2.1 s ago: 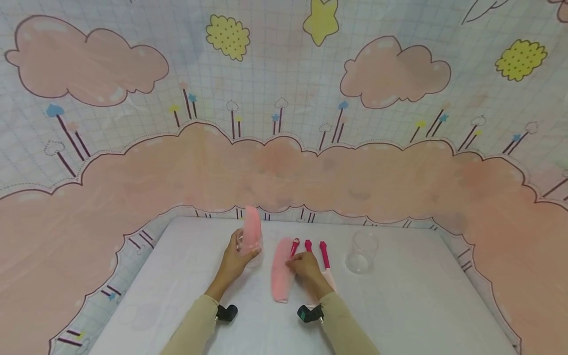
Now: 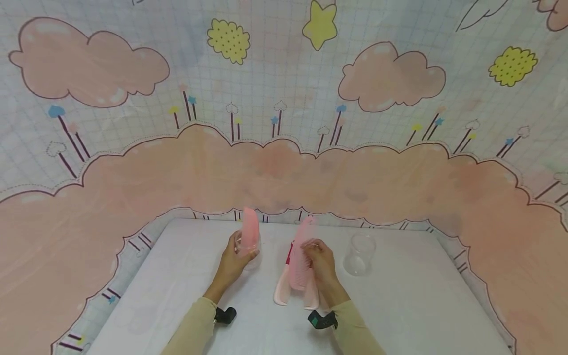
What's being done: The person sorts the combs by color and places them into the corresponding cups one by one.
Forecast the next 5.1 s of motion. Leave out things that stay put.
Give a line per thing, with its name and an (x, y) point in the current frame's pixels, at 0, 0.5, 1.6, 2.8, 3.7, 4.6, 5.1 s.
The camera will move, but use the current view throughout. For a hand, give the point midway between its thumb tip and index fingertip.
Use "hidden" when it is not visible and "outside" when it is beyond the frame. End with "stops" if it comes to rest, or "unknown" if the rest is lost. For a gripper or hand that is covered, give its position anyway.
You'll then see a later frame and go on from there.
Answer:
pink handleless comb: (300, 253) (303, 248) (308, 229) (279, 208) (260, 211) (253, 218) (252, 225)
right hand: (298, 244) (304, 237) (309, 219) (277, 205) (260, 206) (254, 210) (252, 217)

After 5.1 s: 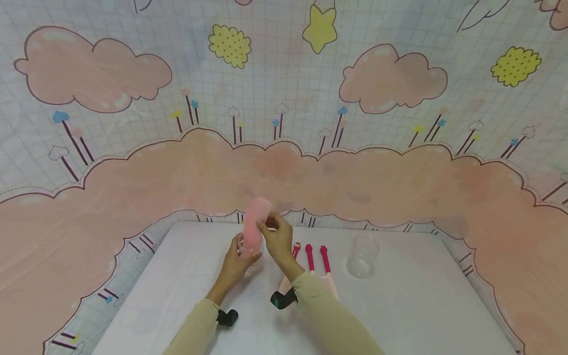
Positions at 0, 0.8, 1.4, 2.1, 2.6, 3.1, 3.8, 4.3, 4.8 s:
pink handleless comb: (254, 228) (252, 236) (250, 240) stops
right hand: (254, 219) (252, 230) (253, 235) (260, 230) (276, 230) (290, 229) (312, 235) (330, 238) (350, 240)

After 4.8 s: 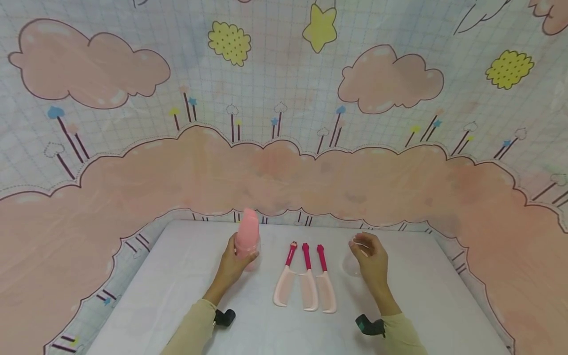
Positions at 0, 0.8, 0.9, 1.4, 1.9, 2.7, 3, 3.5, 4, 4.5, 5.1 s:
left hand: (243, 242) (243, 242) (242, 242) (243, 241) (242, 241) (242, 248) (238, 250) (232, 246) (242, 247) (265, 255) (277, 260)

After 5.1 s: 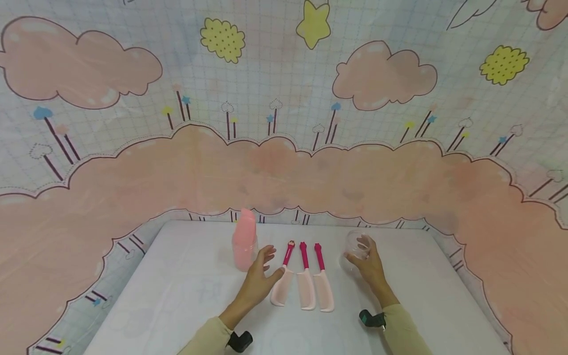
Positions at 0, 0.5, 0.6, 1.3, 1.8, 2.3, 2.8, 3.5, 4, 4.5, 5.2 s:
pale comb with magenta handle: (285, 267) (285, 267) (285, 267) (285, 266) (286, 266) (284, 265) (279, 267) (281, 261) (285, 255) (288, 247) (296, 236)
left hand: (274, 257) (277, 257) (277, 257) (280, 261) (281, 264) (278, 265) (276, 262) (278, 258) (282, 251) (284, 242) (292, 230)

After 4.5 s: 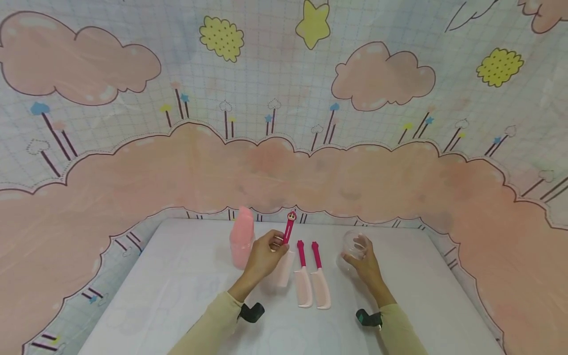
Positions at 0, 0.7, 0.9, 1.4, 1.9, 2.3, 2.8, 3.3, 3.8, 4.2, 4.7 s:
pale comb with magenta handle: (285, 247) (294, 237) (297, 232) (307, 226) (319, 219) (332, 215) (343, 214) (350, 219) (351, 227) (352, 231) (351, 237)
left hand: (281, 242) (289, 230) (293, 225) (302, 219) (313, 213) (326, 209) (337, 207) (345, 212) (346, 220) (347, 224) (347, 228)

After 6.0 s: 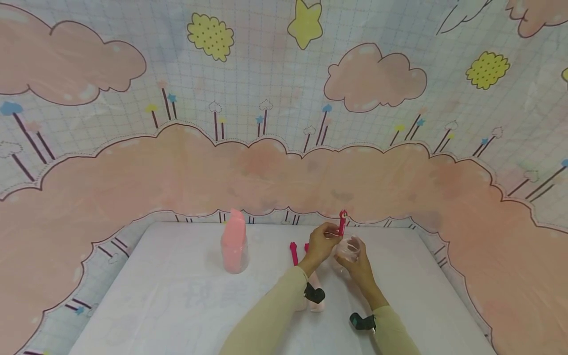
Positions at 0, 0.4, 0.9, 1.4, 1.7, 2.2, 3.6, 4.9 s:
left hand: (335, 233) (335, 231) (326, 230) (312, 234) (305, 247) (290, 251) stops

